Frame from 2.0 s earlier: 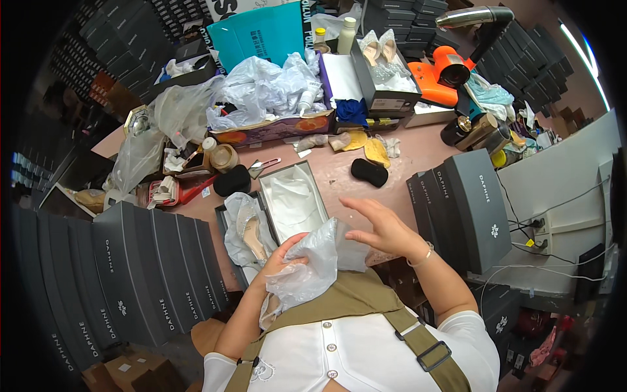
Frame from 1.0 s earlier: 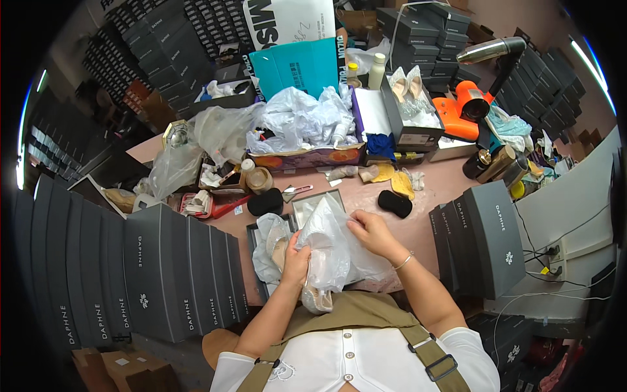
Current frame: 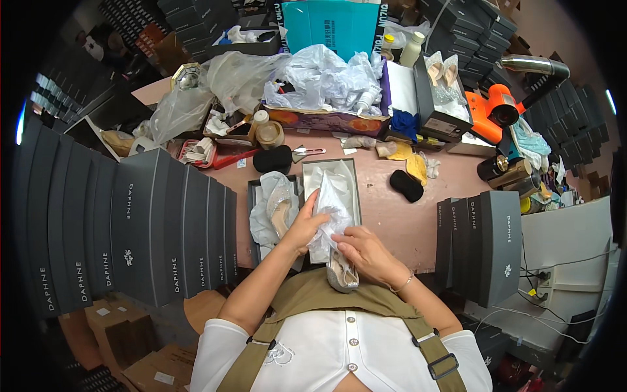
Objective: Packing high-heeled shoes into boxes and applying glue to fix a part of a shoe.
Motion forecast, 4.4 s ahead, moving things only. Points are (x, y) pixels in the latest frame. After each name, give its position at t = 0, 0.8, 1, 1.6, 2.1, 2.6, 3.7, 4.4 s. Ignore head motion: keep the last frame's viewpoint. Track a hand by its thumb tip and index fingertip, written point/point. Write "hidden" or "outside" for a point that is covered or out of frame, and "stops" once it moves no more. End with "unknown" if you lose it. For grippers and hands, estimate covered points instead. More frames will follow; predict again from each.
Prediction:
silver glitter high-heeled shoe: (336, 238) (336, 234) (340, 237) (338, 224) (395, 217) stops
translucent wrapping tissue sheet: (330, 214) (331, 196) (336, 198) (341, 190) (386, 206) stops
translucent wrapping tissue sheet: hidden hidden hidden hidden (317, 54) (310, 66) (344, 178) (403, 194)
left hand: (329, 217)/(323, 191) (327, 211)/(321, 188) (332, 213)/(328, 187) (341, 202)/(338, 187) (326, 83)/(320, 70) (338, 108)/(327, 95) (296, 180)/(304, 179) (319, 111)/(317, 111)
right hand: (342, 246)/(339, 234) (348, 217)/(346, 191) (347, 218)/(348, 191) (350, 226)/(363, 196) (401, 172)/(403, 159) (326, 55)/(334, 54) (395, 164)/(388, 159) (430, 173)/(423, 172)

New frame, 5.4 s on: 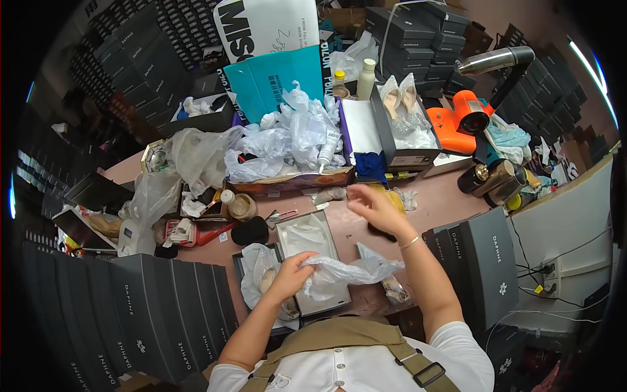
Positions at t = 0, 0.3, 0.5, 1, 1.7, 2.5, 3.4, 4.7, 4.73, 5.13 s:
translucent wrapping tissue sheet: (345, 271) (333, 303) (331, 301) (349, 288) (324, 301) (320, 307) (317, 304) (297, 295) (297, 296) (289, 290)
white glue tube: (326, 153) (326, 141) (329, 145) (359, 148) (357, 158) stops
left hand: (313, 269)/(321, 257) (308, 303)/(313, 291) (301, 301)/(305, 288) (319, 288)/(322, 275) (270, 293)/(274, 287) (252, 308)/(257, 304) (246, 307)/(254, 312) (273, 286)/(275, 278) (272, 287)/(274, 278) (255, 279)/(255, 271)
right hand: (347, 208)/(346, 191) (315, 157)/(324, 139) (320, 154)/(332, 136) (359, 159)/(364, 150) (369, 289)/(367, 278) (382, 269)/(380, 269) (405, 267)/(403, 268) (322, 294)/(322, 284) (324, 295)/(324, 283) (401, 303)/(402, 299)

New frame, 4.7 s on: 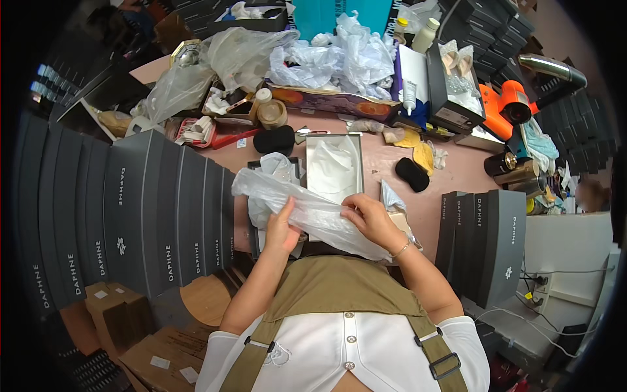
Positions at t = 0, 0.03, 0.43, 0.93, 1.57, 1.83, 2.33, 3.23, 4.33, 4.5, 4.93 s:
silver glitter high-heeled shoe: (398, 214) (398, 214) (407, 220) (417, 212) stops
silver glitter high-heeled shoe: (282, 196) (282, 196) (282, 196) (282, 196) (280, 261) (317, 282) (337, 273) (330, 261) (325, 254) (322, 252) (306, 242)
translucent wrapping tissue sheet: (391, 196) (391, 196) (400, 201) (415, 196) stops
translucent wrapping tissue sheet: (313, 215) (312, 216) (303, 209) (329, 203) (332, 200) (347, 186) (316, 206) (331, 219) (332, 219) (331, 216) (331, 225)
left hand: (289, 199)/(292, 193) (288, 199)/(291, 192) (272, 187)/(272, 179) (230, 185)/(235, 182) (278, 251)/(289, 236) (309, 266)/(322, 263) (328, 235)/(335, 223) (326, 251)/(331, 228) (312, 245)/(322, 227) (308, 242)/(320, 223) (307, 214)/(313, 193)
right hand: (343, 218)/(345, 207) (345, 220)/(347, 207) (411, 255)/(412, 252) (343, 204)/(349, 206) (343, 185)/(343, 180) (356, 187)/(359, 185) (352, 236)/(359, 232) (379, 234)/(372, 225) (385, 224)/(378, 215) (382, 229)/(376, 211) (334, 234)/(324, 225)

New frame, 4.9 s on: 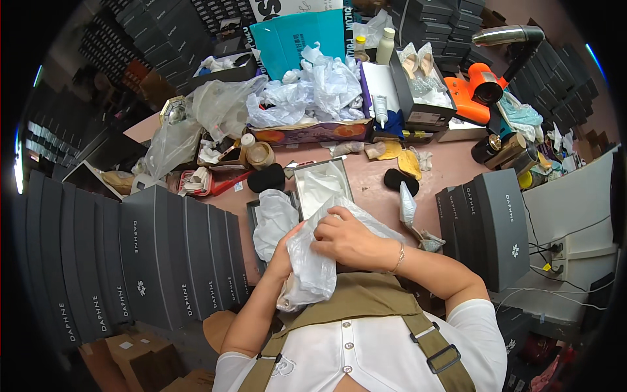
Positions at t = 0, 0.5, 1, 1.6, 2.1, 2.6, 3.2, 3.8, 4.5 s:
silver glitter high-heeled shoe: (309, 265) (313, 263) (314, 242) (326, 247) (326, 246) (324, 243) (327, 247) (321, 241) (359, 205)
translucent wrapping tissue sheet: (328, 245) (335, 234) (327, 225) (320, 227) (317, 224) (312, 207) (317, 211) (299, 210) (335, 180)
white fabric dust bag: (273, 223) (273, 223) (273, 223) (273, 223) (273, 223) (273, 223) (273, 223) (273, 223) (276, 209)
left hand: (306, 240)/(309, 220) (311, 246)/(308, 225) (306, 233)/(298, 213) (316, 228)/(309, 210) (313, 229)/(310, 209) (318, 228)/(300, 200) (316, 224)/(308, 204) (303, 217)/(301, 213) (267, 194)/(267, 199)
right hand: (330, 252)/(318, 246) (336, 263)/(332, 245) (332, 199)/(338, 201) (333, 255)/(329, 238) (331, 245)/(326, 226) (324, 221)/(323, 194) (334, 233)/(329, 201) (332, 245)/(326, 209) (403, 214)/(377, 212)

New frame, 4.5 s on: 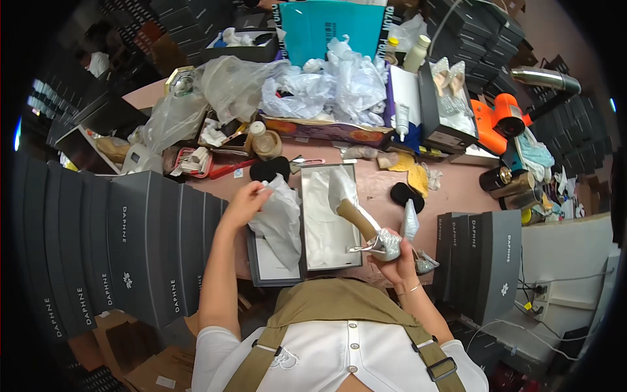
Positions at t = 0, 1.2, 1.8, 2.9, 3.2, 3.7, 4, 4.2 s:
silver glitter high-heeled shoe: (362, 220) (351, 266) (357, 255) (332, 240) (336, 219) (257, 218) (379, 239) (394, 240)
translucent wrapping tissue sheet: (342, 189) (332, 240) hidden hidden hidden hidden hidden hidden
white fabric dust bag: (278, 218) (311, 254) (322, 267) (331, 255) (337, 230) (266, 224) (385, 235) (398, 233)
left hand: (267, 191)/(266, 195) (280, 255)/(282, 240) (325, 254)/(325, 243) (361, 320)/(368, 317) (372, 308)/(379, 301) (261, 250)/(242, 232) (358, 275)/(352, 244) (341, 217)/(337, 189)
right hand: (407, 238)/(379, 229) (386, 278)/(368, 271) (408, 252)/(379, 259) (345, 260)/(342, 235) (342, 256)/(338, 229) (345, 258)/(323, 254) (401, 241)/(382, 228) (407, 238)/(402, 225)

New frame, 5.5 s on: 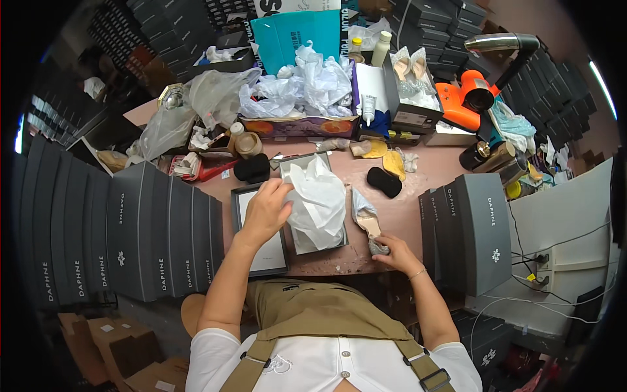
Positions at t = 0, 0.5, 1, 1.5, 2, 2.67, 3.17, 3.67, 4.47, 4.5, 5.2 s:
silver glitter high-heeled shoe: (368, 221) (385, 258) (374, 238) (389, 239) (347, 208) (323, 186) (358, 191) hidden hidden hidden hidden
translucent wrapping tissue sheet: (362, 204) (361, 220) hidden hidden hidden hidden hidden hidden hidden hidden hidden
white fabric dust bag: (315, 240) (315, 240) (315, 240) (315, 240) (315, 240) (315, 240) (311, 214) (319, 243) hidden hidden hidden
white fabric dust bag: (315, 199) (339, 198) (339, 212) (382, 227) (357, 216) (327, 191) (361, 194) (298, 188) hidden hidden hidden
gray DAPHNE shoebox lid: (259, 233) (259, 233) (259, 233) (259, 233) (259, 233) (259, 233) (259, 233) (259, 233) (322, 205) (322, 204) (298, 218)
gray shoebox base: (313, 205) (313, 205) (313, 205) (313, 205) (313, 205) (313, 205) (313, 205) (313, 205) (312, 216) (312, 213) (300, 223)
left hand: (287, 203)/(291, 189) (330, 213)/(345, 189) (330, 224)/(343, 207) (388, 292)/(409, 273) (372, 294)/(376, 257) (322, 176)/(311, 159) (325, 213)/(332, 203) (313, 223)/(317, 211) (288, 244)/(285, 235) (296, 239)/(286, 227) (285, 237)/(288, 234)
right hand: (375, 258)/(376, 239) (430, 277)/(420, 277) (422, 242)/(395, 236) (410, 236)/(388, 225) (356, 236)/(348, 217) (341, 194)/(330, 193) (371, 198)/(369, 197) (310, 203)/(315, 176) (342, 212)/(350, 196) (340, 206)/(349, 192) (321, 231)/(328, 218)

